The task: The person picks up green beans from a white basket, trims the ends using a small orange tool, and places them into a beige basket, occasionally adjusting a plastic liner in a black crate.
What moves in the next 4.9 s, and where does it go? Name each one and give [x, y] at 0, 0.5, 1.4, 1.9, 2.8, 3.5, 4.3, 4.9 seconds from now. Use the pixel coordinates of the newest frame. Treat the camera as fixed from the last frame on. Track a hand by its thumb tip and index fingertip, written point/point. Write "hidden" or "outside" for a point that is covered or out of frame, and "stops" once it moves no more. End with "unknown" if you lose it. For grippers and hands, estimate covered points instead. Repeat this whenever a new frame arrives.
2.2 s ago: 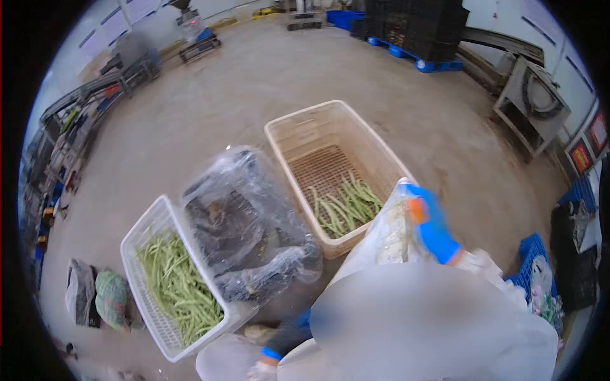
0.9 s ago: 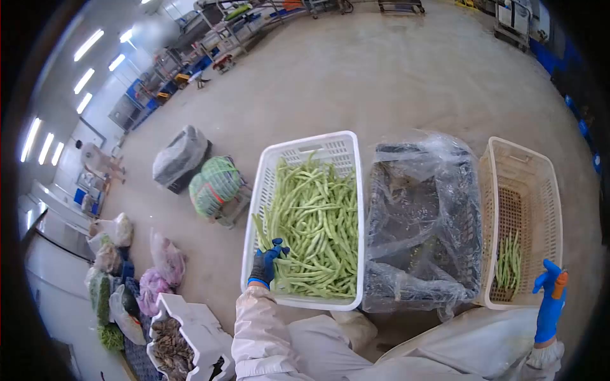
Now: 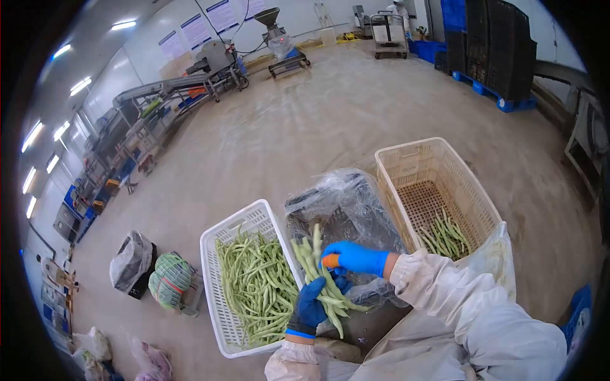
small orange-handled knife: [330, 261] [345, 272] [346, 249] [354, 237] [353, 239] [371, 236] [356, 245] [321, 275]
bunch of green beans: [320, 282] [322, 282] [321, 281] [321, 281] [335, 281] [295, 273] [289, 273] [282, 271]
left hand: [320, 279]/[331, 269] [333, 287]/[330, 274] [330, 284]/[328, 271] [323, 289]/[323, 271] [335, 293]/[333, 276] [294, 268]/[294, 257] [288, 267]/[286, 260] [282, 266]/[284, 258]
right hand: [324, 264]/[323, 267] [347, 273]/[338, 272] [347, 246]/[333, 237] [354, 234]/[341, 225] [352, 238]/[337, 231] [368, 231]/[361, 220] [350, 250]/[348, 246] [320, 274]/[319, 271]

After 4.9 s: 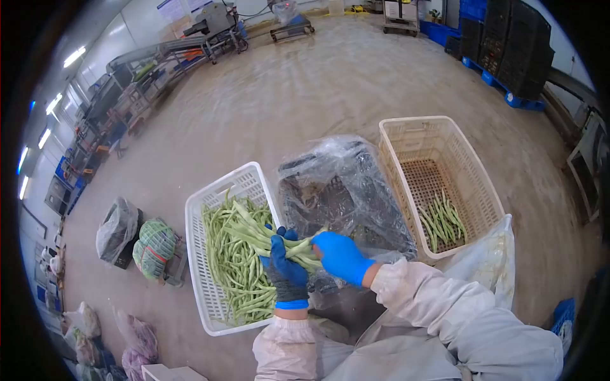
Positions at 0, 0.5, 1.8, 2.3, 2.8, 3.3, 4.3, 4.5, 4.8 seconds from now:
small orange-handled knife: [316, 251] [317, 258] [362, 226] [307, 263] [358, 237] hidden hidden [400, 244] [393, 246]
bunch of green beans: [274, 245] [269, 248] [249, 251] [259, 248] [258, 247] [268, 243] [428, 170] hidden hidden
left hand: [274, 239]/[276, 230] [263, 241]/[259, 229] [241, 245]/[239, 235] [246, 244]/[248, 233] [242, 243]/[238, 224] [256, 238]/[255, 217] [424, 168]/[402, 165] [334, 205]/[323, 195] [260, 304]/[259, 290]
right hand: [315, 250]/[315, 246] [315, 257]/[310, 252] [353, 230]/[353, 226] [302, 262]/[299, 259] [352, 237]/[348, 231] [348, 229]/[338, 220] [403, 237]/[399, 233] [395, 241]/[389, 241] [388, 242]/[382, 242]

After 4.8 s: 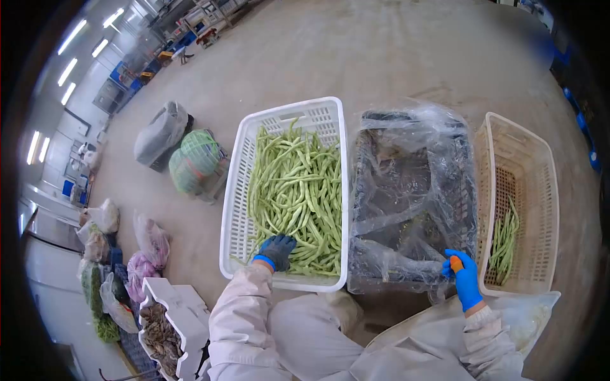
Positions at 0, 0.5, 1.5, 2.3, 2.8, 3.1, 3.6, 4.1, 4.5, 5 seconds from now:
small orange-handled knife: [456, 263] [460, 256] [465, 272] [501, 244] [437, 314] [441, 271] [438, 305] [459, 238] [430, 298] [441, 266]
bunch of green beans: hidden hidden [391, 314] [416, 317] [401, 316] [405, 311] [398, 307] [406, 295] [357, 257] [357, 269]
left hand: [289, 260]/[294, 243] [280, 257]/[281, 249] [398, 329]/[397, 323] [415, 334]/[412, 322] [410, 328]/[408, 312] [410, 324]/[409, 311] [406, 315]/[402, 305] [411, 302]/[408, 293] [360, 238]/[351, 229] [360, 251]/[355, 241]
right hand: [454, 257]/[448, 251] [456, 250]/[451, 243] [461, 275]/[454, 263] [495, 249]/[496, 235] [438, 309]/[435, 303] [443, 276]/[441, 268] [438, 302]/[430, 291] [459, 239]/[455, 237] [431, 297]/[426, 281] [437, 264]/[431, 258]

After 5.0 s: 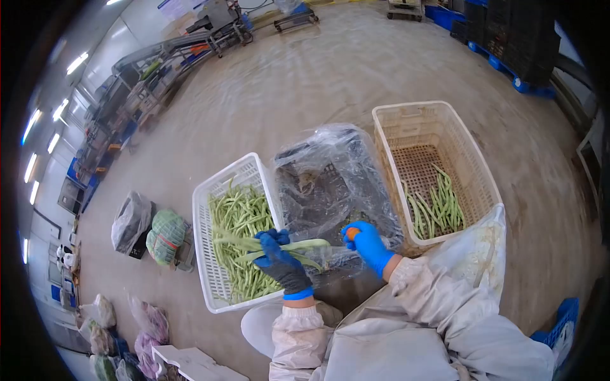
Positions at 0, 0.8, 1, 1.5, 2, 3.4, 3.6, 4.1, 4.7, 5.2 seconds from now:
small orange-handled knife: [352, 234] [344, 232] [342, 231] [321, 247] [341, 243] [368, 226] [359, 235] [354, 227] [352, 231] [305, 199]
bunch of green beans: [272, 248] [286, 245] [276, 244] [284, 243] [268, 241] hidden hidden hidden hidden hidden
bunch of green beans: hidden hidden hidden hidden hidden hidden hidden hidden [208, 256] [251, 237]
left hand: [265, 234]/[265, 232] [270, 234]/[276, 232] [253, 237]/[265, 229] [268, 235]/[280, 226] [245, 236]/[256, 227] [271, 204]/[266, 203] [262, 227]/[249, 231] [260, 244]/[253, 244] [215, 268]/[215, 263] [257, 255]/[267, 243]
right hand: [346, 234]/[342, 232] [327, 235]/[323, 234] [337, 228]/[334, 223] [319, 245]/[316, 241] [340, 241]/[329, 230] [365, 226]/[361, 221] [357, 232]/[353, 219] [351, 227]/[348, 218] [347, 229]/[343, 224] [302, 196]/[293, 165]

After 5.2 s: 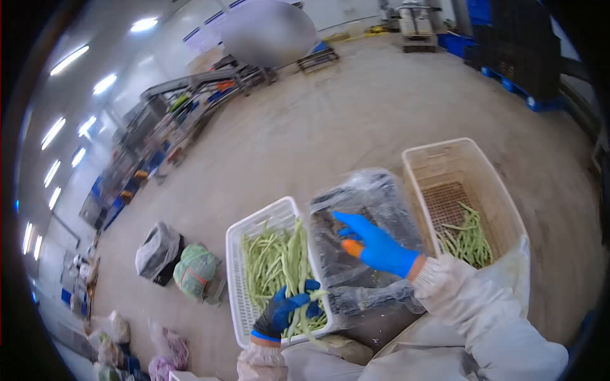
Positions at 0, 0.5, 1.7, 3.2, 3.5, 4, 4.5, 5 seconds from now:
small orange-handled knife: [351, 248] [398, 258] [393, 265] [399, 252] [386, 286] [413, 241] [386, 294] [392, 297]
bunch of green beans: [296, 281] [348, 299] [349, 308] [363, 308] [357, 311] [363, 300] [352, 293] [332, 295]
left hand: [303, 298]/[311, 287] [353, 314]/[361, 303] [356, 319]/[362, 312] [370, 322]/[368, 315] [364, 319]/[355, 311] [371, 311]/[372, 304] [360, 298]/[364, 291] [337, 290]/[344, 280]
right hand: [348, 245]/[340, 216] [392, 259]/[377, 240] [393, 263]/[386, 257] [399, 247]/[389, 235] [386, 286]/[375, 282] [404, 247]/[400, 242] [386, 294]/[378, 286] [391, 292]/[383, 285]

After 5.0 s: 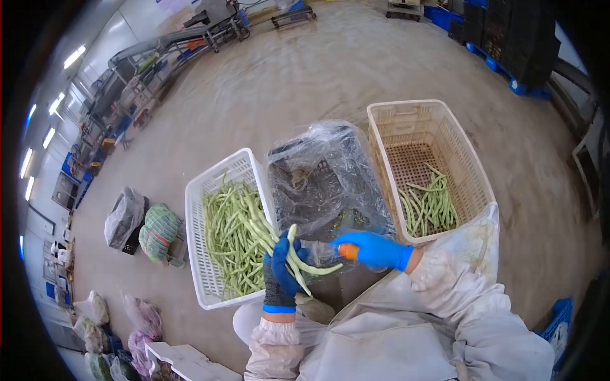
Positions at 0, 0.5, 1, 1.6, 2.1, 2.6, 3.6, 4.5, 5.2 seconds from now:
small orange-handled knife: [346, 251] [342, 269] [385, 205] [315, 252] [320, 253] [310, 259] [327, 237] [316, 255] [355, 217]
bunch of green beans: [281, 248] [270, 248] [241, 251] [268, 245] [265, 251] [268, 247] [269, 248] [249, 251] [263, 249]
left hand: [285, 242]/[294, 231] [274, 238]/[271, 228] [238, 241]/[245, 233] [257, 239]/[265, 229] [257, 239]/[263, 231] [267, 241]/[270, 230] [258, 242]/[262, 232] [247, 244]/[246, 232] [263, 235]/[265, 228]
right hand: [345, 247]/[337, 238] [339, 265]/[336, 261] [374, 208]/[370, 202] [311, 251]/[305, 244] [316, 246]/[306, 230] [312, 257]/[307, 251] [325, 236]/[318, 226] [314, 256]/[311, 250] [350, 217]/[350, 214]

